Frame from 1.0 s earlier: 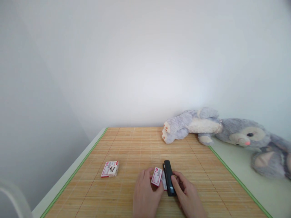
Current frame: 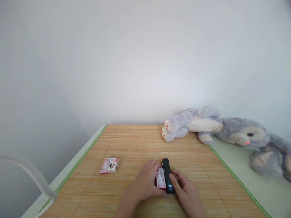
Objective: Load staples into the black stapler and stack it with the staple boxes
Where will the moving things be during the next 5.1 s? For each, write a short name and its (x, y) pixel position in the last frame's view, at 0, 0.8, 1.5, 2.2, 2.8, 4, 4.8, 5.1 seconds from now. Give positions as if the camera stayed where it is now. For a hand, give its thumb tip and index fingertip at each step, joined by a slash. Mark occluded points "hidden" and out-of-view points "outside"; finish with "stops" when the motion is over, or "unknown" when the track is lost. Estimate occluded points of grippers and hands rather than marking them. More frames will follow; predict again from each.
black stapler: (167, 176) (167, 177) (168, 176) (168, 176) (168, 176) (201, 175) (208, 173) (208, 173)
red and white staple box: (161, 178) (159, 187) (159, 187) (159, 187) (159, 187) hidden (200, 183) (199, 183)
red and white staple box: (105, 165) (97, 165) (161, 177) (161, 180) (161, 180) (197, 180) (205, 179) (204, 179)
small white box with black picture: (113, 165) (113, 165) (113, 165) (142, 161) (159, 166) (189, 165) (194, 164) (194, 164)
left hand: (170, 204)/(166, 173) (101, 169)/(101, 156) (168, 198)/(169, 170) (141, 155)/(142, 155) (156, 160)/(158, 162) (193, 173)/(185, 161) (202, 192)/(195, 165) (198, 190)/(193, 168)
right hand: (171, 176)/(168, 172) (170, 177)/(168, 172) (171, 176)/(168, 172) (165, 195)/(170, 168) (164, 195)/(167, 170) (204, 194)/(198, 170) (211, 193)/(208, 170) (213, 194)/(215, 168)

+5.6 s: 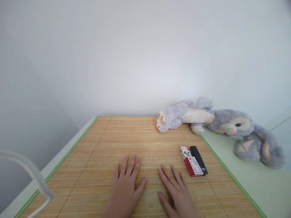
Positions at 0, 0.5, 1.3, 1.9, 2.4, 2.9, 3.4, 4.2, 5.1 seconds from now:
black stapler: (199, 160) (199, 160) (199, 160) (199, 160) (199, 160) (199, 160) (199, 160) (199, 160) (184, 162)
red and white staple box: (195, 165) (195, 165) (195, 165) (195, 165) (195, 165) (195, 165) (195, 165) (195, 165) (182, 166)
small white box with black picture: (186, 152) (186, 152) (186, 152) (186, 152) (186, 152) (186, 152) (186, 152) (186, 152) (175, 153)
left hand: (143, 178)/(142, 160) (145, 176)/(143, 158) (148, 177)/(145, 158) stops
right hand: (162, 193)/(160, 171) (153, 177)/(158, 158) (156, 177)/(159, 158) unknown

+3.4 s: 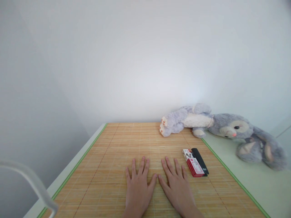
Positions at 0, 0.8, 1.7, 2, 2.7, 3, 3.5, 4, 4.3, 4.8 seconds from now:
black stapler: (200, 161) (200, 161) (186, 163) (157, 169) (164, 169) (164, 169) (169, 168) (160, 167) (156, 165) (168, 168)
red and white staple box: hidden hidden hidden hidden (148, 176) (148, 176) (148, 174) (160, 201) stops
red and white staple box: (192, 170) (192, 170) hidden hidden hidden (129, 179) (121, 175) stops
red and white staple box: (196, 166) (196, 166) (183, 165) (152, 169) (136, 156) (132, 151) stops
small white box with black picture: (188, 154) (188, 154) (177, 155) (151, 159) (152, 150) stops
left hand: (154, 176)/(150, 160) (154, 177)/(150, 161) (178, 158)/(174, 153) unknown
right hand: (161, 177)/(163, 161) (161, 177)/(162, 161) (187, 165)/(184, 156) (157, 171)/(158, 160) (162, 167)/(166, 159) (162, 167)/(166, 159) (168, 170)/(169, 160) (162, 168)/(156, 167) (158, 167)/(155, 161) (186, 169)/(184, 159)

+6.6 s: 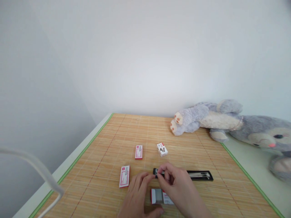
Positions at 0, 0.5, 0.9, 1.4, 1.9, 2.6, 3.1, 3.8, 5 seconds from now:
black stapler: (184, 175) (184, 175) (184, 175) (181, 174) (171, 172) (167, 170) (178, 159) (184, 175) (165, 166)
red and white staple box: (163, 196) (156, 197) (169, 197) (166, 198) (166, 199) (148, 192) (142, 173) (146, 168) (116, 163)
red and white staple box: (124, 176) (124, 176) (124, 176) (124, 176) (124, 176) (124, 176) (138, 169) (142, 164) hidden
red and white staple box: (139, 152) (139, 152) (139, 152) (139, 152) (139, 152) (139, 152) (139, 152) (140, 152) (112, 149)
small white box with black picture: (162, 150) (162, 150) (162, 150) (162, 150) (162, 150) (162, 150) (162, 150) (153, 151) (119, 150)
left hand: (155, 209)/(155, 178) (155, 205)/(156, 193) (154, 208)/(156, 193) (166, 204)/(163, 180) (165, 194)/(163, 177) (150, 191)/(145, 187) (144, 171)/(138, 157) (148, 167)/(142, 152) (119, 159)/(118, 148)
right hand: (160, 175)/(158, 177) (161, 197)/(157, 200) (182, 207)/(175, 190) (196, 184)/(192, 170) (183, 173)/(179, 166) (166, 173)/(166, 169) (177, 159)/(177, 152) (154, 159)/(155, 151) (163, 183)/(165, 168)

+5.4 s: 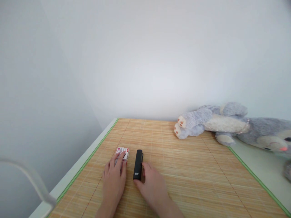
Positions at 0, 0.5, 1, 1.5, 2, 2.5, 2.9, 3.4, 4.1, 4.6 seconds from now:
black stapler: (138, 165) (131, 165) stops
left hand: (124, 162)/(126, 151) (121, 163)/(126, 152) (124, 161)/(127, 153) (162, 180)/(165, 164) (167, 181)/(165, 162) (167, 181)/(165, 162) (166, 180)/(164, 162) stops
right hand: (139, 181)/(140, 169) (133, 182)/(131, 167) (132, 183)/(132, 165) (176, 182)/(177, 164) (175, 183)/(178, 165) unknown

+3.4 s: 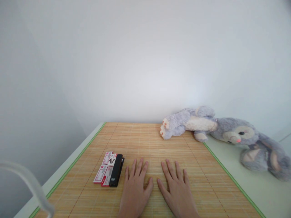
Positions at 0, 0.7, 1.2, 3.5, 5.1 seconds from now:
black stapler: (116, 170) (116, 170) (116, 170) (141, 165) (165, 167)
left hand: (149, 179)/(149, 163) (151, 179)/(149, 161) (150, 178)/(149, 162) (145, 198)/(144, 184) unknown

